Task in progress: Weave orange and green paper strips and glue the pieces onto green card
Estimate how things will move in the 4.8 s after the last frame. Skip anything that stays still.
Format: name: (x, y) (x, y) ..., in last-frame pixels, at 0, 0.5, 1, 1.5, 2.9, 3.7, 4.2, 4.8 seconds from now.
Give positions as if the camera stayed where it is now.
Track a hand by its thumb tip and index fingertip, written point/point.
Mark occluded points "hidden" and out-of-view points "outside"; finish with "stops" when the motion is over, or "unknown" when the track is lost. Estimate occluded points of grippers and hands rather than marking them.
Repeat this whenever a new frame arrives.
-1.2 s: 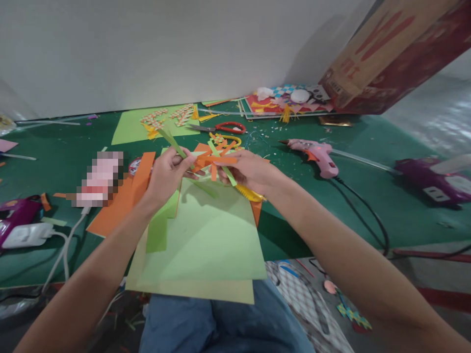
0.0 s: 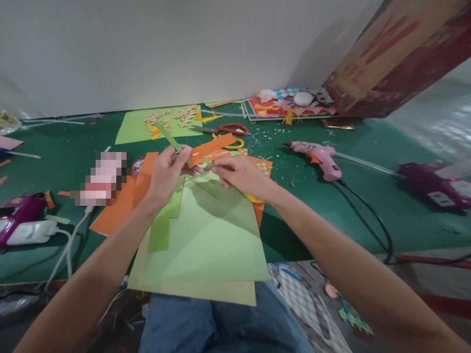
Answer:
woven orange and green paper strips: (195, 163) (195, 163) (199, 165) (200, 165) (204, 163) (204, 166) (206, 167) (208, 164)
left hand: (194, 144)/(190, 152) (195, 146)/(190, 152) (203, 155)/(197, 156) (202, 155)/(197, 160) (210, 159)/(203, 167) (203, 157)/(195, 167) (190, 145)/(185, 152) (213, 163)/(201, 173)
right hand: (212, 169)/(226, 181) (213, 169)/(224, 182) (212, 169)/(214, 186) (203, 169)/(205, 185) (200, 167)/(210, 177) (205, 162)/(213, 174) (208, 156)/(215, 167) (208, 158)/(216, 166)

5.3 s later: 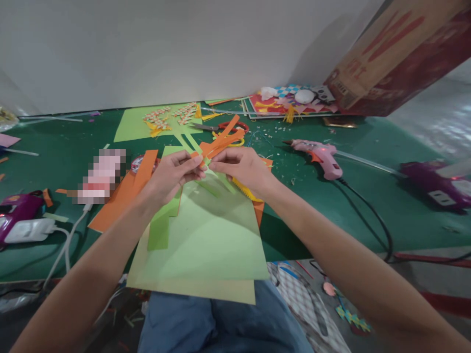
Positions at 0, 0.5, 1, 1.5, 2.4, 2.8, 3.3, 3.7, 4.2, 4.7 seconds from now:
woven orange and green paper strips: (205, 161) (207, 162) (206, 162) (204, 173) (205, 169) (204, 168) stops
left hand: (207, 156)/(198, 166) (214, 161)/(200, 168) (212, 163)/(190, 161) (204, 163)/(209, 163) (203, 163)/(209, 156) (202, 155)/(209, 157) (204, 157)/(201, 154) (198, 156)/(198, 156) (202, 159)/(203, 158) (202, 155)/(201, 155)
right hand: (208, 166)/(212, 169) (207, 166)/(213, 164) (207, 164)/(211, 171) (214, 168)/(200, 168) (212, 166)/(216, 173) (214, 161)/(218, 169) (215, 154)/(220, 158) (204, 170)/(208, 166) (215, 164)/(207, 170) (208, 170)/(215, 179)

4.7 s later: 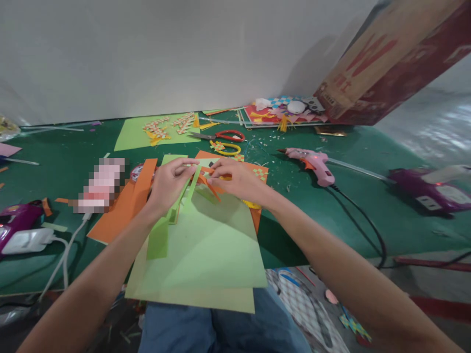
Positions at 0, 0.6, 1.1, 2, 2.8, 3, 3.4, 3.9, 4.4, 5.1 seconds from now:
left hand: (201, 165)/(200, 164) (204, 168)/(204, 166) (208, 172)/(207, 167) (208, 179)/(208, 167) (205, 170)/(201, 164) (203, 169)/(201, 166) (206, 169)/(202, 165) (200, 165)/(197, 162) (200, 170)/(200, 161) (202, 172)/(203, 164)
right hand: (207, 178)/(214, 187) (206, 175)/(212, 185) (207, 175)/(210, 186) (212, 169)/(222, 179) (205, 177)/(211, 182) (207, 174)/(210, 182) (207, 174)/(211, 181) (212, 165)/(221, 176) (203, 181)/(206, 189) (200, 183)/(211, 191)

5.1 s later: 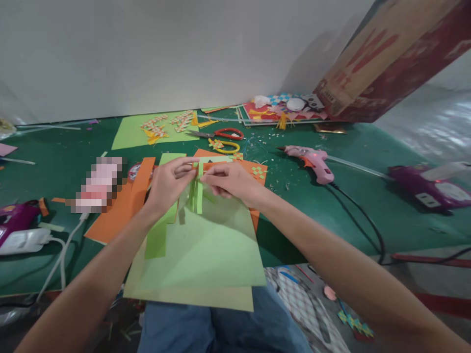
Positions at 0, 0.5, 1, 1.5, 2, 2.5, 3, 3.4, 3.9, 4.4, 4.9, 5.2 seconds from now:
left hand: (199, 171)/(201, 162) (203, 170)/(202, 164) (206, 174)/(205, 165) (207, 179)/(206, 168) (208, 178)/(206, 167) (207, 177)/(206, 166) (207, 177)/(206, 168) (205, 178)/(205, 167) (204, 176)/(205, 165) stops
right hand: (198, 182)/(209, 190) (206, 173)/(212, 177) (212, 165)/(219, 159) (216, 161)/(222, 156) (214, 165)/(220, 158) (208, 170)/(216, 170) (210, 165)/(217, 168) (208, 167)/(220, 176) (209, 164)/(225, 173) stops

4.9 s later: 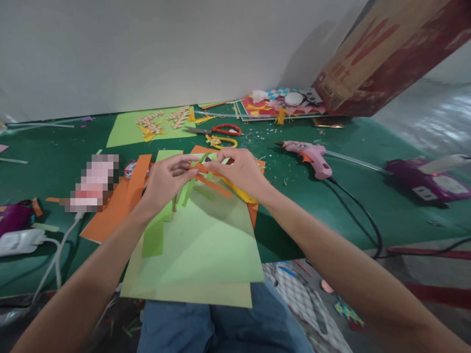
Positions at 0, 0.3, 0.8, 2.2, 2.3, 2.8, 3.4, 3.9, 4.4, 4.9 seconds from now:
woven orange and green paper strips: (199, 173) (199, 173) (199, 172) (194, 166) (192, 165) (190, 164) (189, 165) (190, 166) (190, 166) (195, 165)
left hand: (201, 171)/(200, 160) (201, 171)/(199, 161) (201, 171)/(199, 161) (193, 163)/(190, 156) (191, 162)/(188, 154) (184, 161)/(187, 156) (185, 161)/(185, 155) (191, 160)/(187, 156) (193, 159)/(186, 156) (195, 164)/(193, 156)
right hand: (204, 163)/(222, 171) (204, 162)/(222, 171) (203, 164)/(222, 173) (199, 168)/(213, 177) (199, 167)/(210, 174) (204, 161)/(212, 165) (205, 164)/(220, 175) (203, 163)/(208, 172) stops

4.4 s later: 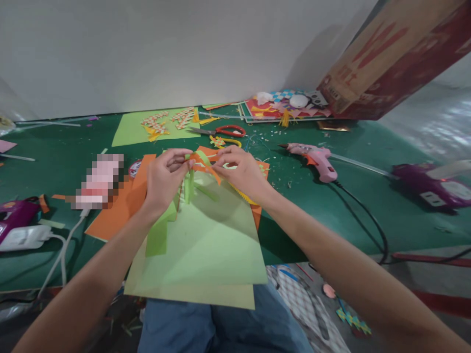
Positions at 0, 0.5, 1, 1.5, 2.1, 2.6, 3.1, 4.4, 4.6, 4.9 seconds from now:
left hand: (199, 159)/(192, 156) (201, 164)/(198, 156) (200, 165)/(199, 157) (198, 164)/(197, 157) (199, 166)/(198, 157) (200, 164)/(197, 157) (203, 163)/(198, 157) (208, 172)/(202, 155) stops
right hand: (205, 167)/(212, 174) (208, 165)/(211, 173) (209, 164)/(213, 169) (208, 163)/(219, 170) (208, 166)/(219, 170) (206, 166)/(217, 173) (200, 178)/(213, 182) (204, 183)/(208, 183) (207, 178)/(210, 181) (208, 174)/(211, 176)

